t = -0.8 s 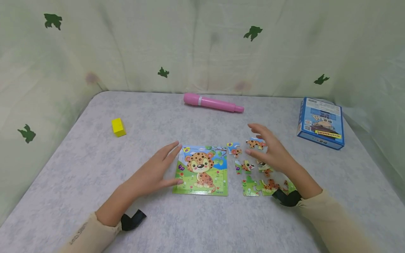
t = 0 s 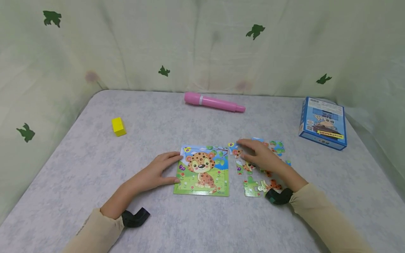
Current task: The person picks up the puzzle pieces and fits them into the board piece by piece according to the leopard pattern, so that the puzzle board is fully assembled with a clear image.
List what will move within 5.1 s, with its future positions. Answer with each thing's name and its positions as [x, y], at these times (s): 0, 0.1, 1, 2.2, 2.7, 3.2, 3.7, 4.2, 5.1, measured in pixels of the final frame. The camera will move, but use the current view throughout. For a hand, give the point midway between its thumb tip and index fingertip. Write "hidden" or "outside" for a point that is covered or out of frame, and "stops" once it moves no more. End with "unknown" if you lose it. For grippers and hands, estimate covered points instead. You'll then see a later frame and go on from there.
sky corner puzzle piece with yellow logo and leopard ear: [235, 150] [235, 150] [207, 151] [189, 153] stops
puzzle piece with spotted leopard forehead: [258, 139] [258, 139] [258, 139] [258, 139] [258, 139] [258, 139] [258, 139] [255, 143] [223, 145]
right hand: [233, 148] [232, 149] [203, 153] [186, 154] [201, 143] [248, 131] [255, 139] [253, 145] [222, 149]

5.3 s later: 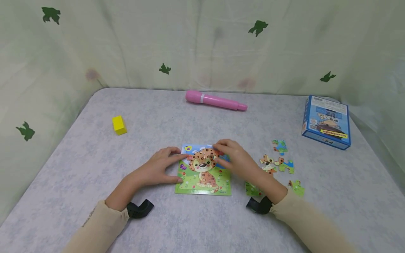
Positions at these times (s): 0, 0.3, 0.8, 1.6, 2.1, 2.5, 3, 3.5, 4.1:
sky corner puzzle piece with leafy branch: [280, 146] [280, 146] [280, 146] [280, 146] [280, 146] [280, 146] [280, 146] [270, 140] [230, 156]
left hand: [180, 167] [182, 168] [188, 164] stops
right hand: [208, 153] [203, 154] [200, 154] [222, 141] [269, 135] [273, 140] [274, 147] [263, 144] [222, 159]

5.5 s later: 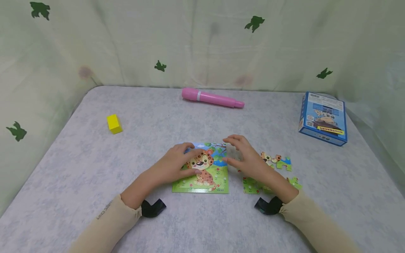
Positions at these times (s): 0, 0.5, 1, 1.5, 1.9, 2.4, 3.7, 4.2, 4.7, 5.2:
puzzle piece with butterfly and leopard cheek: [244, 164] [244, 164] [244, 164] [246, 163] [235, 159] [200, 165] [189, 164] stops
left hand: [196, 161] [174, 161] unknown
right hand: [218, 150] [240, 159] [241, 164] [241, 165] [234, 162] [199, 167] [184, 166] [219, 157] [258, 157] [260, 162]

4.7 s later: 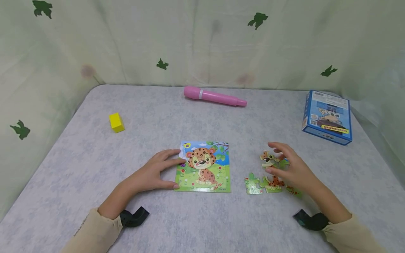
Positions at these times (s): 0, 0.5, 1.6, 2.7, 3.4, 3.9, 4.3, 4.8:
puzzle piece with leopard nose and eye: [268, 160] [268, 160] [263, 156] [202, 165] stops
right hand: [260, 156] [263, 161] [254, 155] [196, 164] [209, 158] [266, 153] [274, 156] [275, 160]

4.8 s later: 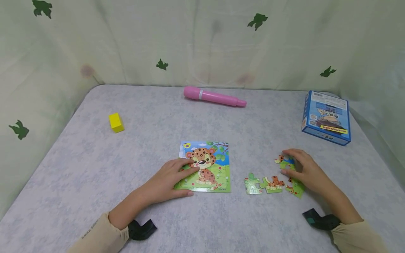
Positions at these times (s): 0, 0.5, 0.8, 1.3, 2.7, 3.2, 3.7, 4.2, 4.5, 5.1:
puzzle piece with blue bush and grass: [285, 162] [286, 163] [283, 160] [241, 161] [221, 164] stops
green grass corner puzzle piece: [252, 185] [252, 185] [252, 185] [252, 185] [252, 185] [252, 185] [254, 183] [254, 183] [248, 180] [210, 175]
right hand: [275, 161] [276, 162] [273, 159] [231, 160] [215, 164] [243, 175] [244, 180] [243, 182] [239, 179] [198, 173]

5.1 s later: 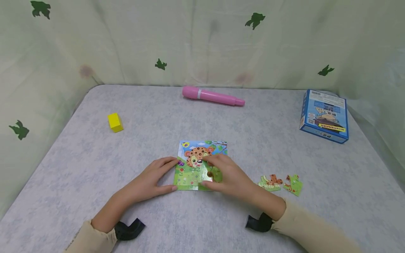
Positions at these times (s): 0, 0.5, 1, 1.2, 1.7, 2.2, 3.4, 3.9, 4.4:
green grass corner puzzle piece: [208, 174] [190, 176] [187, 177] stops
puzzle piece with leopard body and paws: [271, 183] [271, 183] [271, 183] [271, 183] [271, 183] [271, 183] [261, 177] [222, 170] [202, 175]
left hand: [173, 172] [174, 176] [174, 183] stops
right hand: [197, 172] [182, 174] [178, 176] [180, 175] [215, 167] [259, 173] [256, 180] [216, 174] [195, 179]

